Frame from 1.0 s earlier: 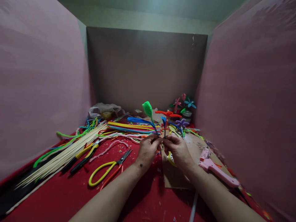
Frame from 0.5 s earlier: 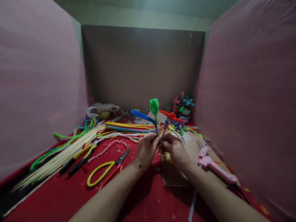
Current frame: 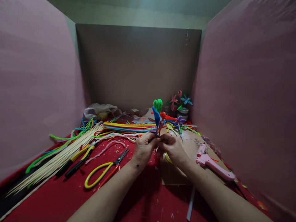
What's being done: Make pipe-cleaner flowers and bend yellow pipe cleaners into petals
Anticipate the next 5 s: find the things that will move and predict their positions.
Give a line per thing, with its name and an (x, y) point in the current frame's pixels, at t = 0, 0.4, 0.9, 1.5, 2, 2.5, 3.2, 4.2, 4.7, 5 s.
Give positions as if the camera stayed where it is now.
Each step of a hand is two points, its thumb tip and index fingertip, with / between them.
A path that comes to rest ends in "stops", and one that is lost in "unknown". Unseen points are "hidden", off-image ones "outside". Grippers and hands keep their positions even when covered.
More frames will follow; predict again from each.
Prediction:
pipe-cleaner flower bunch with green bud, red bloom and blue leaves: (159, 118) (159, 119) (156, 119) (149, 114) (150, 114) (145, 112) (150, 114) (154, 118) (164, 120) (168, 121)
purple pipe-cleaner flower: (179, 121) (179, 121) (179, 121) (179, 121) (185, 114) (173, 112) (178, 114) (173, 118) (179, 124) (181, 126)
left hand: (158, 139)/(160, 141) (160, 139)/(162, 139) (161, 140)/(162, 141) (155, 134)/(156, 137) (156, 134)/(158, 136) (155, 132)/(154, 136) (157, 134)/(156, 139) (161, 139)/(162, 139) (162, 142)/(162, 147) (159, 142)/(161, 145)
right hand: (156, 143)/(158, 144) (156, 145)/(157, 145) (156, 142)/(156, 147) (178, 131)/(176, 130) (184, 129)/(182, 126) (164, 131)/(165, 132) (162, 133)/(164, 135) (162, 135)/(159, 139) (160, 139)/(159, 141) (161, 136)/(157, 136)

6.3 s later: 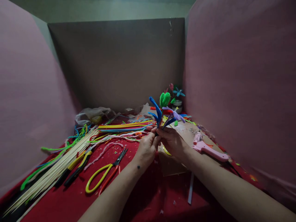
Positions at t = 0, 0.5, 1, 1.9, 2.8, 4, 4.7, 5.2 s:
pipe-cleaner flower bunch with green bud, red bloom and blue leaves: (162, 113) (146, 109) (137, 109) (141, 112) (144, 110) (153, 110) (159, 114) (163, 114)
purple pipe-cleaner flower: (176, 115) (156, 106) (143, 103) (148, 106) (152, 105) (163, 109) (170, 115) (174, 116)
yellow tape roll with white perforated core: (168, 150) (170, 149) (164, 138) (156, 136) (158, 134) (163, 132) (162, 128) (160, 125)
left hand: (160, 136)/(161, 142) (149, 130)/(150, 136) (146, 128)/(147, 131) (149, 128)/(149, 133) (151, 129)/(152, 133) (153, 131)/(155, 136) (161, 134)/(159, 139) (161, 137)/(160, 141)
right hand: (157, 130)/(153, 131) (166, 147)/(161, 135) (165, 142)/(160, 125) (157, 140)/(153, 122) (161, 138)/(155, 128) (158, 140)/(159, 145) (158, 133)/(160, 138) (158, 133)/(158, 137)

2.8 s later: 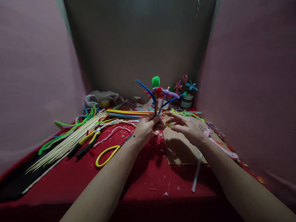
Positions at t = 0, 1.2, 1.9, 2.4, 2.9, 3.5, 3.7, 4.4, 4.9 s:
pipe-cleaner flower bunch with green bud, red bloom and blue leaves: (158, 97) (168, 98) (173, 103) (178, 103) (174, 101) (182, 103) (184, 105) (182, 106) (179, 101)
purple pipe-cleaner flower: (167, 93) (179, 98) (186, 105) (189, 107) (185, 100) (192, 103) (193, 104) (188, 104) (172, 93)
yellow tape roll with white perforated core: (169, 123) (175, 122) (174, 117) (173, 114) hidden hidden hidden hidden hidden
left hand: (162, 117)/(162, 122) (164, 119)/(165, 125) (173, 123)/(170, 128) (171, 126)/(170, 130) (173, 127)/(173, 133) (170, 127)/(168, 116) (170, 127)/(171, 120) (165, 125)/(168, 126) (171, 122)/(169, 126)
right hand: (172, 127)/(165, 117) (168, 129)/(168, 134) (170, 121)/(170, 127) (170, 122)/(169, 126) (171, 124)/(165, 124) (173, 119)/(169, 122) (172, 120)/(168, 122) (168, 121)/(165, 125) (171, 120)/(166, 120)

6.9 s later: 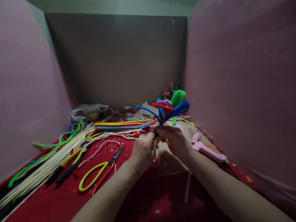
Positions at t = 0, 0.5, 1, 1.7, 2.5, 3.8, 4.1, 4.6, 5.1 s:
pipe-cleaner flower bunch with green bud, red bloom and blue leaves: (166, 110) (160, 110) (162, 111) (167, 113) (169, 111) (164, 110) (167, 110) (164, 111) (162, 111)
purple pipe-cleaner flower: (164, 102) (167, 106) (172, 110) (172, 111) (162, 103) (162, 103) (176, 111) (174, 112) (169, 108)
left hand: (159, 137)/(159, 139) (162, 133)/(158, 140) (159, 141)/(159, 150) (159, 135)/(160, 142) (162, 138)/(164, 151) (161, 134)/(160, 140) (163, 139)/(164, 145) (160, 138)/(160, 143) (160, 131)/(158, 138)
right hand: (159, 132)/(155, 129) (155, 131)/(153, 132) (161, 138)/(155, 137) (155, 136)/(152, 137) (162, 135)/(158, 133) (160, 132)/(157, 129) (163, 136)/(155, 132) (158, 132)/(154, 132) (158, 133)/(152, 131)

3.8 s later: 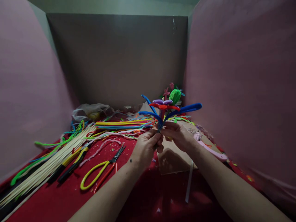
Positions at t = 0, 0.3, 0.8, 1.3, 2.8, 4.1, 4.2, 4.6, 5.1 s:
purple pipe-cleaner flower: (163, 102) (177, 110) (174, 111) (170, 108) (168, 108) (165, 107) (163, 105) (165, 103) (167, 103)
left hand: (162, 133)/(161, 139) (164, 138)/(165, 144) (161, 137)/(161, 142) (161, 131)/(158, 138) (160, 133)/(161, 141) (163, 135)/(162, 142) (162, 134)/(162, 139) (160, 135)/(159, 138) (162, 134)/(163, 139)
right hand: (161, 132)/(158, 129) (163, 135)/(155, 132) (159, 132)/(154, 131) (159, 132)/(153, 130) (160, 130)/(154, 130) (158, 131)/(154, 134) (159, 131)/(154, 134) (161, 131)/(154, 129) (161, 130)/(157, 134)

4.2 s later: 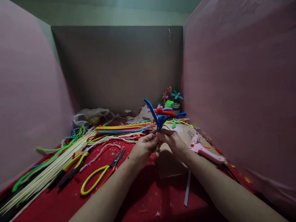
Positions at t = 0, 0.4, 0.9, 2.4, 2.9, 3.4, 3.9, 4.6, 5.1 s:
purple pipe-cleaner flower: (161, 109) (163, 108) (164, 108) (176, 114) (170, 112) (170, 113) (164, 109) (170, 118) (166, 116)
left hand: (161, 138)/(161, 142) (159, 138)/(158, 141) (160, 137)/(162, 142) (162, 140)/(162, 143) (159, 136)/(159, 141) (159, 140)/(159, 138) (162, 141)/(163, 147) (152, 141)/(154, 148) (157, 147)/(157, 152)
right hand: (157, 134)/(153, 137) (160, 134)/(153, 132) (159, 134)/(156, 137) (159, 133)/(154, 135) (159, 135)/(152, 133) (158, 135)/(154, 137) (160, 136)/(156, 136) (156, 142)/(151, 142) (155, 139)/(155, 146)

